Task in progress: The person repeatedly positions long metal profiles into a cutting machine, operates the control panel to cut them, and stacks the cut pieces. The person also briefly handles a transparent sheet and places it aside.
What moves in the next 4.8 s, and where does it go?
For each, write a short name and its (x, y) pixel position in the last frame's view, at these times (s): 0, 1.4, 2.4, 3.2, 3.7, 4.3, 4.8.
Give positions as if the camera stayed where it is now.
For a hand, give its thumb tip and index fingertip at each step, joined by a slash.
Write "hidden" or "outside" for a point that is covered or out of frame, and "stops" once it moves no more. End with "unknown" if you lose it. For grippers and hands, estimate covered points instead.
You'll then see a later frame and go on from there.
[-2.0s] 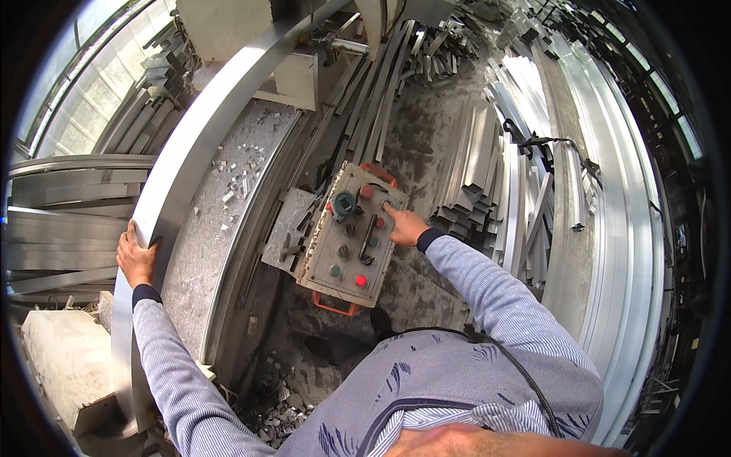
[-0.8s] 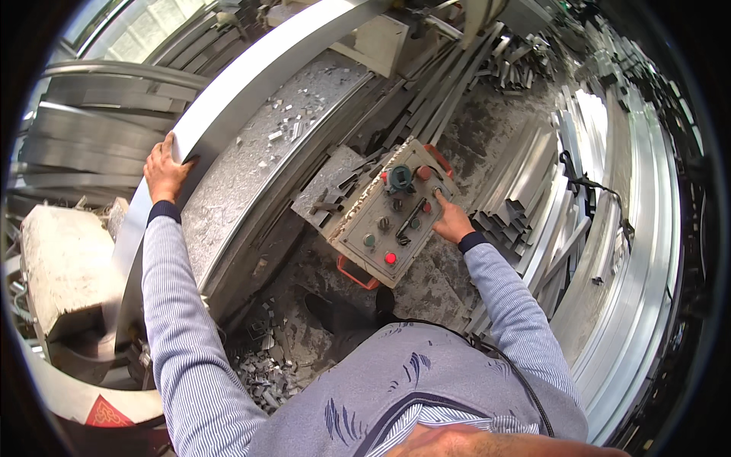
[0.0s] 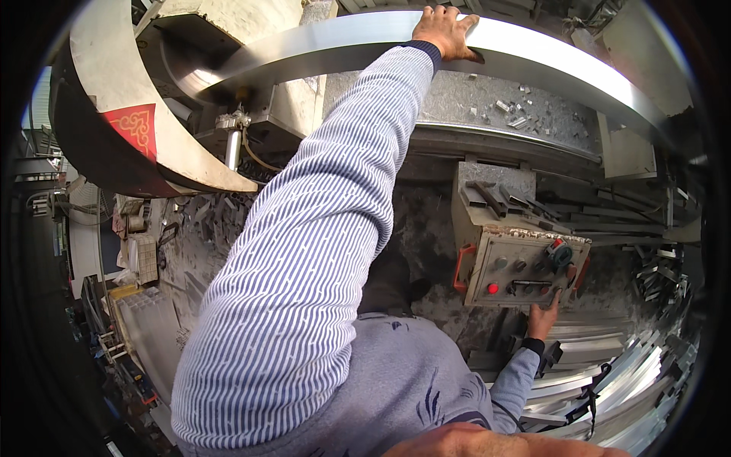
long aluminium rectangular profile: (520, 51) (520, 51) (522, 50) (540, 75) (486, 71) (459, 64) (419, 22)
left hand: (480, 62)/(471, 16) (480, 62)/(472, 16) (485, 63)/(477, 20) (483, 62)/(479, 26) (402, 65)/(410, 21) (368, 51)/(381, 22) (278, 41)/(287, 1)
right hand: (537, 306)/(559, 289) (516, 288)/(509, 300) (509, 292)/(506, 302) (449, 249)/(449, 258) (528, 119)/(542, 131) (538, 60)/(526, 64) (539, 44)/(521, 24)

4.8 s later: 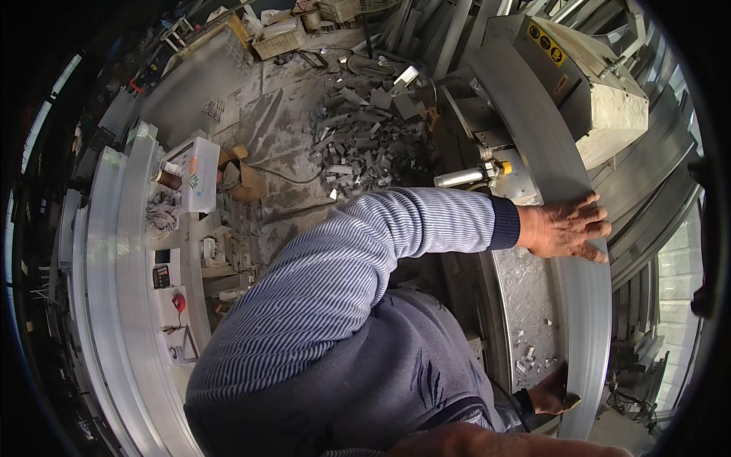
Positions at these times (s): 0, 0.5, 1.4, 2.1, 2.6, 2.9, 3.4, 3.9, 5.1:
long aluminium rectangular profile: (585, 291) (385, 211) (168, 73) (196, 81) (199, 69) (201, 63) (187, 55) (178, 53) (176, 65)
left hand: (575, 247)/(603, 263) (385, 179)/(385, 145) (238, 96)/(213, 88) (211, 90)/(215, 96) (191, 79)/(199, 81) (185, 70)/(191, 75) (173, 66)/(179, 69) (175, 69)/(180, 69) (175, 80)/(179, 82)
right hand: (580, 394)/(592, 376) (603, 375)/(624, 351) (223, 89)/(243, 48) (237, 83)/(237, 63) (338, 37)/(358, 28) (322, 35)/(329, 39) (293, 18)/(293, 20) (253, 16)/(255, 16) (227, 36)/(228, 36)

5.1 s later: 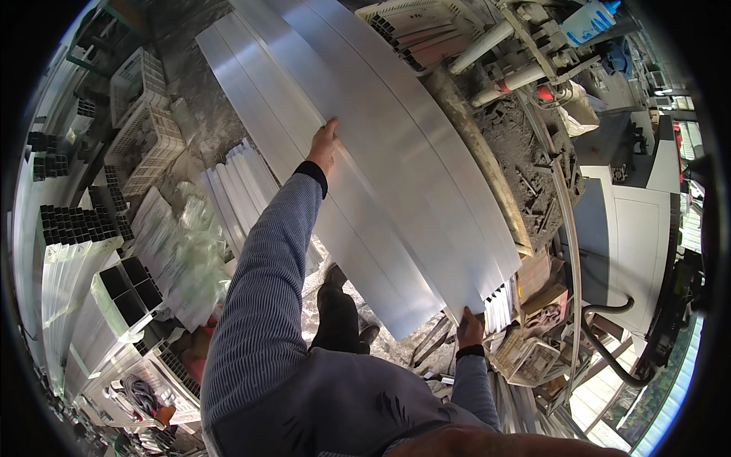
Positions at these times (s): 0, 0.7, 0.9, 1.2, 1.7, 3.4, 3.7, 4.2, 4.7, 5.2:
long aluminium rectangular profile: (365, 149) (383, 181) (398, 189) (418, 211) (426, 223) (281, 99) stops
left hand: (333, 120)/(337, 127) (292, 271)/(286, 267) (267, 296)/(260, 289) (292, 360)/(283, 352) (309, 377)/(303, 369) (338, 424)/(339, 420) (357, 418)/(355, 415) (314, 446)/(312, 440) (317, 426)/(317, 423) (252, 434)/(252, 428)
right hand: (466, 309)/(471, 299) (455, 304)/(461, 299) (451, 300)/(450, 292) (448, 298)/(443, 290) (446, 296)/(441, 297) (339, 354)/(338, 347) (309, 362)/(309, 358) (163, 328)/(166, 314) (123, 322)/(131, 299) (117, 302)/(121, 300)

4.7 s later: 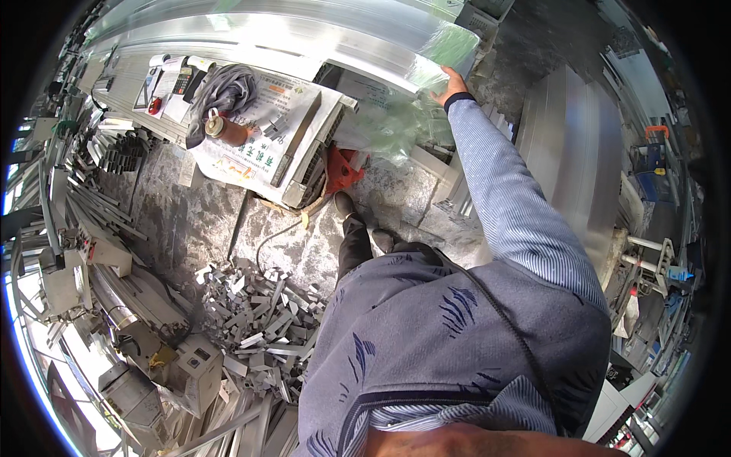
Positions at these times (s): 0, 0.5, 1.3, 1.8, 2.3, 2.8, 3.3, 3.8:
greenish transparent plastic film piece: (432, 71) (441, 63) (467, 140) (406, 130) (369, 89) hidden hidden hidden
greenish transparent plastic film strip: (223, 16) (223, 16) (223, 16) (223, 16) (223, 16) (223, 16) (235, 6) outside
left hand: (326, 320)/(323, 317) (275, 258)/(276, 254) (295, 240)/(296, 240) (310, 248)/(308, 248) (307, 219)/(304, 219) (263, 60)/(266, 62) (212, 20)/(218, 36) outside
right hand: (443, 64)/(447, 70) (453, 56)/(448, 59) (480, 151)/(483, 149) (418, 132)/(417, 125) (388, 97)/(380, 82) (342, 36)/(338, 9) stops

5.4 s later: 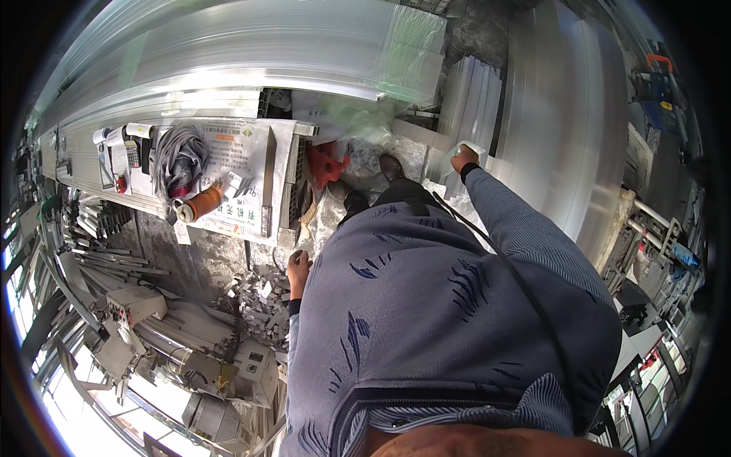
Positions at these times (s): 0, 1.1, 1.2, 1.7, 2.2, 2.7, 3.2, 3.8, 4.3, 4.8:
left hand: (304, 252)/(300, 250) (329, 251)/(324, 249) (337, 256)/(333, 254) (339, 265)/(337, 262) (358, 324)/(358, 322) (361, 312)/(362, 309) (280, 338)/(283, 335) (219, 322)/(223, 319) (199, 312)/(203, 309) (132, 315)/(135, 316)
right hand: (453, 157)/(458, 148) (456, 156)/(454, 152) (455, 127)/(455, 124) (449, 159)/(448, 153) (369, 207)/(362, 193) (298, 233)/(291, 225) (229, 255)/(225, 251) (205, 243)/(208, 236) (144, 247)/(148, 245) (109, 246)/(111, 240)

